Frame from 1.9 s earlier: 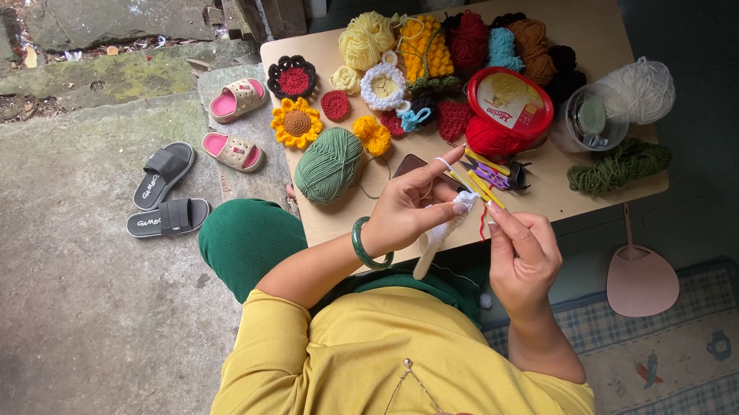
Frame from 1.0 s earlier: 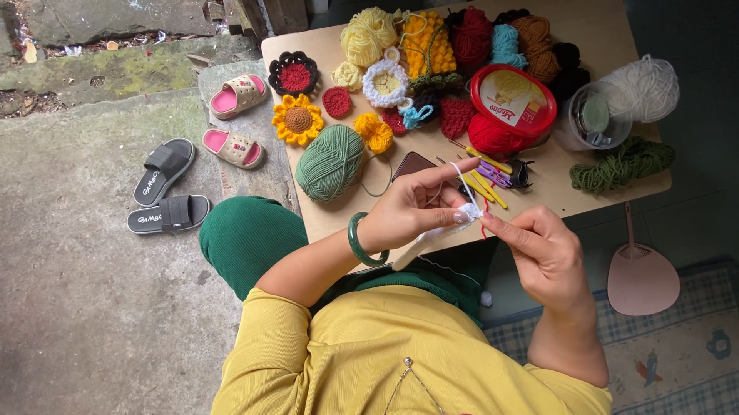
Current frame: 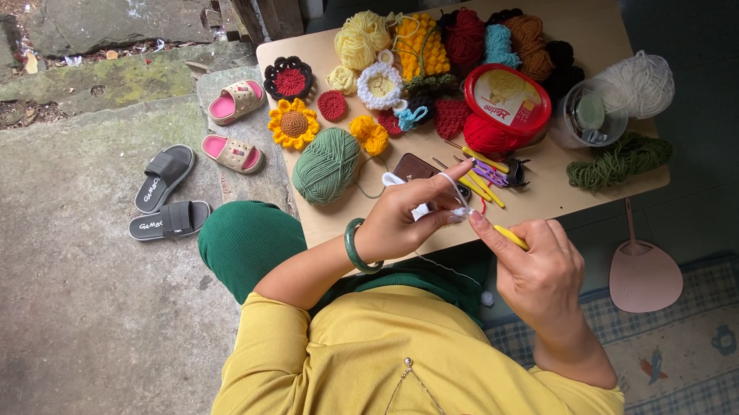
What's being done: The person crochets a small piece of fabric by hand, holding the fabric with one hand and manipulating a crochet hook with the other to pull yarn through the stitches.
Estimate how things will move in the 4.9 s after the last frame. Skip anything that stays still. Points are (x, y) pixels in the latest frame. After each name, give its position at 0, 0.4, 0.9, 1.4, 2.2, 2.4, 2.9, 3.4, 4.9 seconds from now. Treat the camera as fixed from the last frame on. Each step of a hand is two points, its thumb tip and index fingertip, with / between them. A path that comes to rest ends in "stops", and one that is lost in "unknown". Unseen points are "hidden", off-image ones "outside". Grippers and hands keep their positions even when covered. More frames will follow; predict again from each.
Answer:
small white fabric piece with crocheted edge: (424, 207) (429, 209) (422, 190) (441, 239) (457, 207) (387, 195) (438, 237) (425, 234) (428, 213)
yellow-handled crochet hook: (508, 235) (499, 229) (485, 218) (485, 214) (490, 225) (483, 225) (494, 219) (499, 223) (509, 233)
left hand: (459, 219)/(468, 162) (465, 217)/(464, 159) (457, 203)/(467, 173) (463, 214)/(453, 144) (459, 210)/(453, 140) (462, 211)/(476, 192) (464, 217)/(456, 142) (457, 217)/(462, 144) (457, 212)/(466, 163)
right hand: (501, 238)/(473, 227) (484, 227)/(466, 213) (484, 221)/(476, 200) (482, 216)/(486, 203) (489, 231)/(485, 221) (482, 228)/(479, 217) (484, 218)/(496, 215) (493, 221)/(498, 219) (504, 231)/(475, 215)

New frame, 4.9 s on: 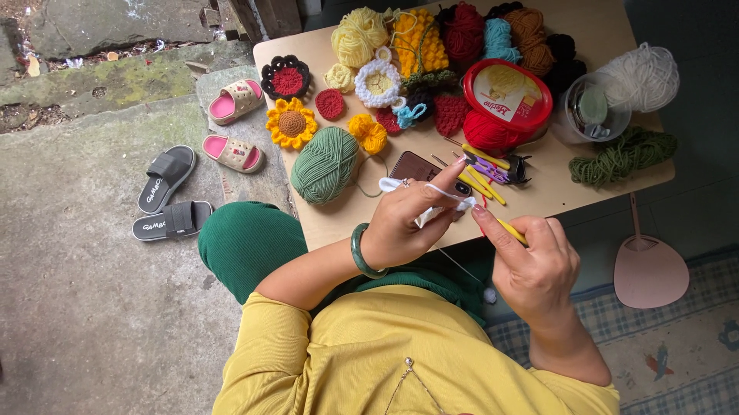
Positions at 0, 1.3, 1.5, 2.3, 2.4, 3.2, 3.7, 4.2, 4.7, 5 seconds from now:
small white fabric piece with crocheted edge: (427, 211) (445, 216) (439, 217) (429, 199) (436, 207) (440, 235) (446, 230) (432, 228) (441, 234) (442, 231)
yellow-handled crochet hook: (510, 231) (474, 208) (475, 209) (481, 216) (481, 216) (480, 212) (484, 216) (504, 225) (483, 216) (484, 220)
left hand: (457, 210)/(464, 161) (460, 199)/(435, 140) (461, 200)/(436, 142) (458, 210)/(432, 132) (461, 212)/(433, 129) (463, 215)/(443, 130) (459, 214)/(442, 135) (455, 210)/(438, 132) (464, 213)/(437, 126) (467, 217)/(435, 126)
right hand: (505, 229)/(476, 213) (474, 215)/(477, 188) (474, 214)/(477, 188) (476, 220)/(479, 198) (477, 219)/(482, 195) (476, 214)/(482, 201) (480, 215)/(484, 206) (484, 216)/(479, 210) (484, 219)/(484, 210) (489, 224)/(485, 211)

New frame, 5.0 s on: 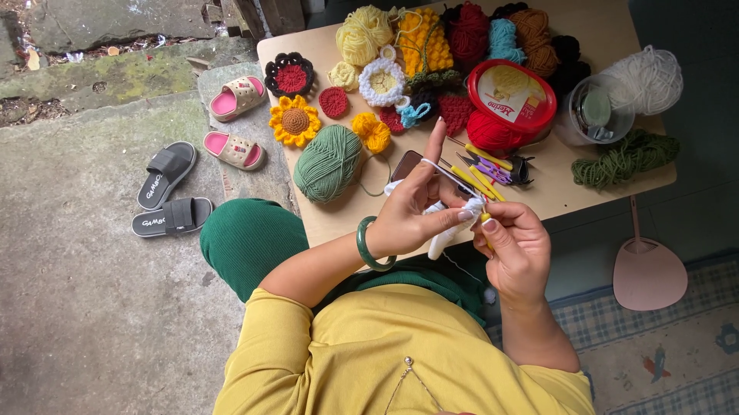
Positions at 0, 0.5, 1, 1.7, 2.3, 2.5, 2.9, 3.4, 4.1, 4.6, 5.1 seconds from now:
small white fabric piece with crocheted edge: (445, 229) (449, 239) (433, 233) (440, 211) (419, 249) (421, 242) (421, 238) (427, 236) (429, 231) (437, 214) (430, 211)
yellow-handled crochet hook: (486, 219) (495, 216) (496, 217) (481, 224) (492, 219) (494, 220) (499, 223) (507, 227) (498, 231) (494, 223) (490, 220)
left hand: (470, 217)/(439, 124) (465, 220)/(439, 130) (460, 214)/(441, 126) (461, 218)/(465, 206) (467, 222)/(459, 136) (463, 221)/(460, 136) (457, 222)/(467, 146) (454, 223)/(472, 149) (454, 220)/(472, 151) (469, 225)/(474, 152) (460, 219)/(469, 157)
right hand: (491, 224)/(487, 210) (491, 216)/(496, 208) (494, 217)/(492, 214) (480, 228)/(471, 202) (487, 219)/(489, 210) (491, 220)/(491, 213) (498, 225)/(492, 221) (504, 227)/(492, 224) (498, 233)/(495, 227) (494, 228)/(491, 209) (502, 228)/(479, 217)

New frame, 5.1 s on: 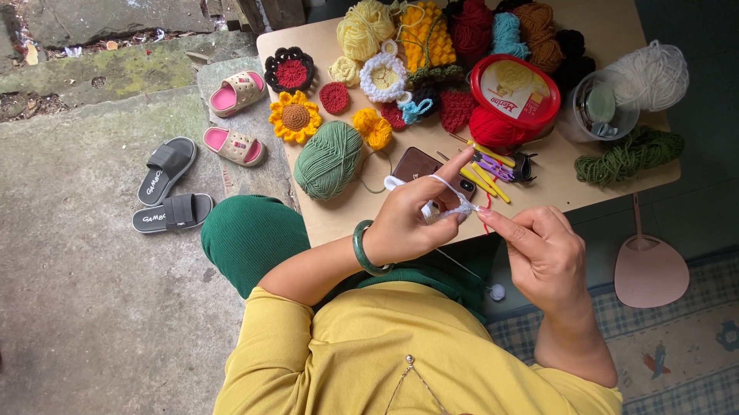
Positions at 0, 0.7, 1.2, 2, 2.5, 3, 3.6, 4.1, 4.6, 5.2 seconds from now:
small white fabric piece with crocheted edge: (431, 209) (437, 215) (447, 204) (446, 203) (438, 214) (447, 231) (430, 225) (391, 193) (389, 183) (392, 178)
yellow-handled crochet hook: (492, 218) (503, 225) (491, 214) (482, 208) (484, 204) (486, 212) (514, 223) (507, 223) (496, 218) (477, 204)
left hand: (462, 217)/(470, 154) (460, 205)/(470, 157) (462, 198)/(472, 161) (459, 195)/(466, 161) (462, 201)/(442, 142) (465, 208)/(455, 132) (459, 216)/(462, 139) (457, 203)/(475, 161) (449, 192)/(473, 162) (450, 190)/(481, 165)
right hand: (504, 226)/(481, 214) (498, 221)/(471, 204) (494, 217)/(474, 198) (484, 209)/(469, 192) (485, 210)/(474, 195) (489, 213)/(485, 187) (503, 221)/(476, 211) (509, 223)/(475, 205) (492, 214)/(466, 198) (474, 209)/(462, 191)

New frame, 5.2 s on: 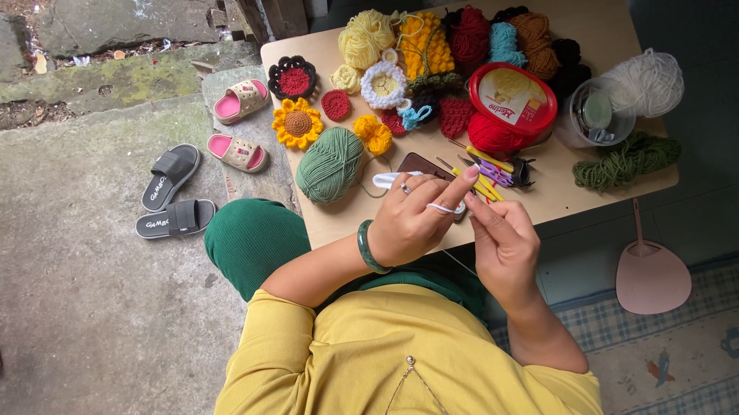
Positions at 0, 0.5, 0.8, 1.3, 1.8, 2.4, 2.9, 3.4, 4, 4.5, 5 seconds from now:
small white fabric piece with crocheted edge: (393, 181) (433, 209) (441, 226) (424, 209) (435, 211) (450, 211) (446, 218) (428, 213) (407, 184) (395, 188) (429, 243)
yellow-handled crochet hook: (476, 207) (471, 213) (475, 212) (498, 220) (476, 222) (484, 213) (488, 225) (484, 227) (510, 234) (486, 222) (476, 218)
left hand: (450, 193)/(479, 168) (457, 195)/(452, 152) (459, 207)/(433, 120) (454, 211)/(442, 124) (450, 219)/(463, 150) (460, 218)/(459, 137) (451, 219)/(467, 151) (457, 227)/(470, 156) (450, 223)/(472, 165) (456, 212)/(474, 171) (464, 223)/(451, 138)
right hand: (473, 212)/(461, 194) (474, 218)/(474, 191) (470, 213)/(470, 198) (485, 213)/(466, 200) (475, 228)/(463, 202) (482, 217)/(484, 206) (487, 226)/(485, 222) (481, 230)/(471, 216) (504, 235)/(473, 223) (486, 227)/(469, 210) (475, 217)/(474, 207)

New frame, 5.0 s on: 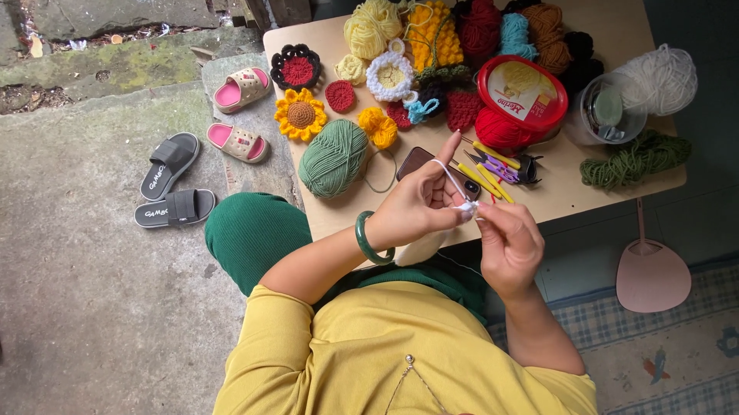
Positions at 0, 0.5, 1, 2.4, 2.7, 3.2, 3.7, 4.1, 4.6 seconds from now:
small white fabric piece with crocheted edge: (432, 240) (444, 209) (405, 186) (440, 219) (435, 212) (460, 216) (464, 221) (464, 231) (429, 256)
yellow-handled crochet hook: (480, 216) (505, 225) (480, 220) (490, 232) (488, 228) (501, 208) (505, 214) (502, 226) (495, 227)
left hand: (468, 220)/(457, 134) (461, 219)/(467, 141) (463, 215)/(481, 162) (463, 240)/(483, 165) (465, 229)/(484, 166) (473, 207)/(479, 147) (476, 215)/(493, 195) (475, 229)/(496, 211) (467, 224)/(484, 148)
right hand: (480, 215)/(479, 204) (499, 219)/(473, 205) (485, 223)/(480, 195) (488, 239)/(484, 224) (487, 233)/(478, 219) (498, 212)/(496, 198) (502, 220)/(502, 206) (501, 232)/(505, 221) (493, 227)/(490, 211)

